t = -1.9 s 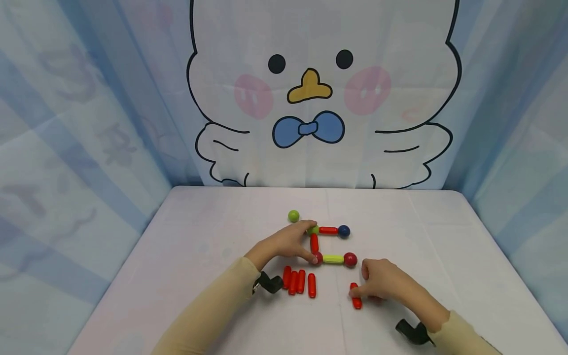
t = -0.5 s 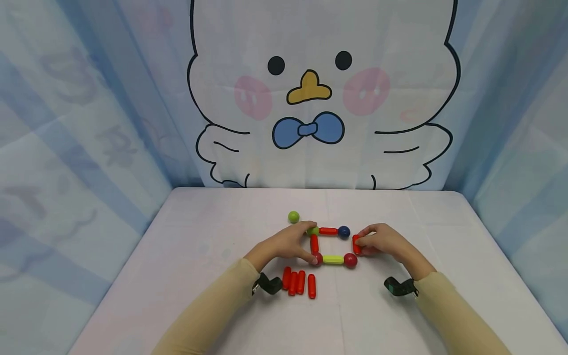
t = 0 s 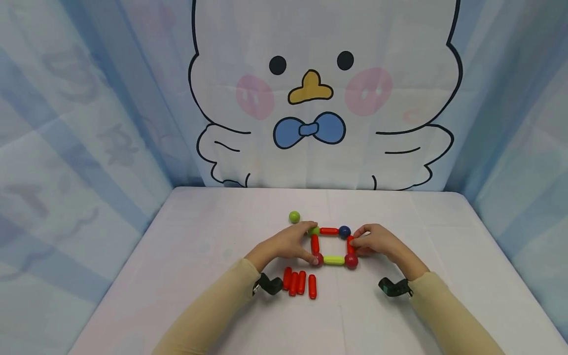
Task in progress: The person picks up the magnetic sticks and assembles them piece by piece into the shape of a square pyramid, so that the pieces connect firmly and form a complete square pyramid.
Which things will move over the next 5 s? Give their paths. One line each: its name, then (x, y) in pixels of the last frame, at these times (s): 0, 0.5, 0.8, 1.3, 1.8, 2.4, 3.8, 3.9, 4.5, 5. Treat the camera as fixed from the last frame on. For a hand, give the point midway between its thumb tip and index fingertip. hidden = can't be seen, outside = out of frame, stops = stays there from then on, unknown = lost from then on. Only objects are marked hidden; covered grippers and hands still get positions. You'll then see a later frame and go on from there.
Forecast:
red magnetic stick: (312, 287) (312, 287) (312, 287) (312, 287) (312, 287) (323, 293) (318, 251) (317, 252) (319, 253) (335, 256)

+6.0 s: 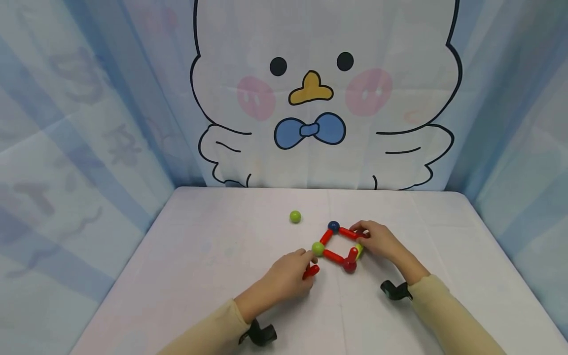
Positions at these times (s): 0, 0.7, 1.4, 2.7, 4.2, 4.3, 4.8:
magnetic stick and ball frame: (341, 246) (339, 254) (338, 256) (336, 258) (334, 260) stops
red magnetic stick: (348, 234) (339, 238) (337, 240) (334, 241) (328, 244) (328, 243) (320, 244)
red magnetic stick: (311, 272) (318, 258) (319, 261) (321, 264) (322, 273) (323, 272) (330, 274)
red magnetic stick: hidden hidden hidden (302, 264) (313, 240) (313, 240) (307, 244)
left hand: (316, 272) (322, 256) (309, 268) (305, 266) (313, 246) (313, 247) (309, 252)
right hand: (355, 236) (347, 238) (358, 239) (355, 245) (348, 245) (348, 245) (360, 241)

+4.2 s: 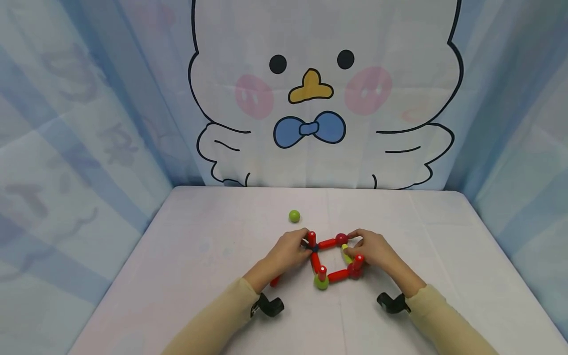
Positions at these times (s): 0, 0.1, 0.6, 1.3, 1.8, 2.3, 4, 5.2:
red magnetic stick: (328, 244) (328, 243) (320, 243) (313, 252) stops
red magnetic stick: (359, 263) (358, 262) (356, 253) (348, 237) stops
red magnetic stick: (322, 273) (323, 272) (330, 274) (353, 272) (356, 272) (356, 272) hidden (356, 271)
red magnetic stick: (312, 240) (312, 240) (306, 244) (314, 263) (317, 269) stops
red magnetic stick: (275, 281) (275, 281) (275, 281) hidden hidden (279, 269) (309, 233) (313, 234)
left hand: (313, 246) (313, 246) (309, 252) (315, 272) (305, 272) (280, 267) (311, 232) (308, 238)
right hand: (348, 245) (348, 245) (360, 241) (355, 271) (353, 273) (353, 276) unknown

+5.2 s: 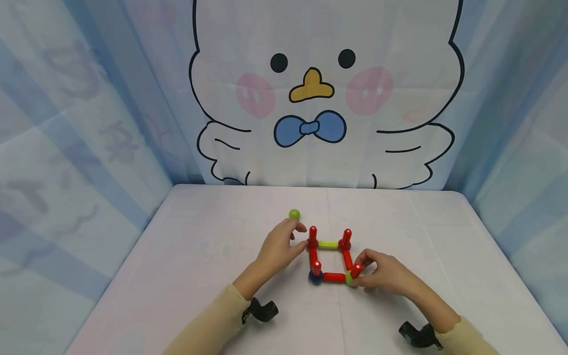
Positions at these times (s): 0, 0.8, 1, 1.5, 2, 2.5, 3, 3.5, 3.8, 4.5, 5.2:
red magnetic stick: (356, 270) (354, 268) (352, 267) (346, 262) stops
red magnetic stick: (317, 267) (316, 268) (316, 268) (316, 268) (316, 268) (316, 267) (320, 264) (325, 261) stops
left hand: (308, 237) (316, 274) (316, 273) (316, 273) (317, 273) (318, 269) (321, 268) (325, 264) (326, 263) (313, 239) (315, 234)
right hand: (355, 274) (351, 267) (349, 264) (343, 261) (341, 261) (343, 262) stops

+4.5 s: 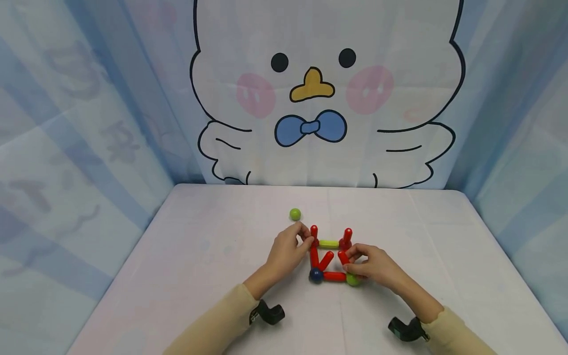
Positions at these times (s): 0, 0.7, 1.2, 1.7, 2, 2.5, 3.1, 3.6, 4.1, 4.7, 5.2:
red magnetic stick: (348, 236) (348, 236) (348, 236) (348, 236) (348, 236) (348, 237) (342, 240) (340, 244) stops
red magnetic stick: (314, 233) (315, 234) (320, 239) (323, 244) stops
left hand: (313, 238) (316, 233) (321, 241) (323, 244) (319, 244) (321, 256) (320, 256) (320, 256) (319, 250) (302, 215) (310, 221)
right hand: (345, 264) (344, 265) (344, 265) (344, 264) (352, 251) (349, 236) (343, 240) (342, 245) (348, 247) (354, 264) (349, 272)

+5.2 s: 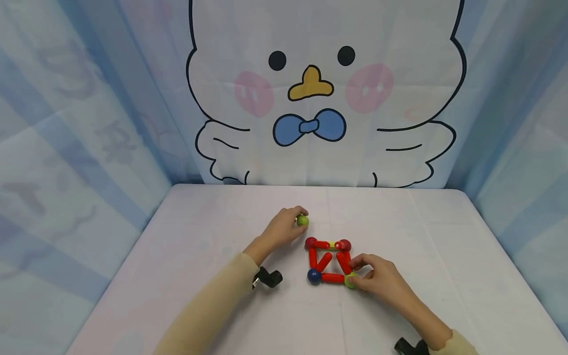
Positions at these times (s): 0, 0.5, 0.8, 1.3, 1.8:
green magnetic ball: (303, 221) (334, 244) stops
left hand: (309, 221) (337, 243) (334, 249) (326, 244) (322, 243)
right hand: (349, 273) (349, 271) (346, 265) (341, 262) (338, 252)

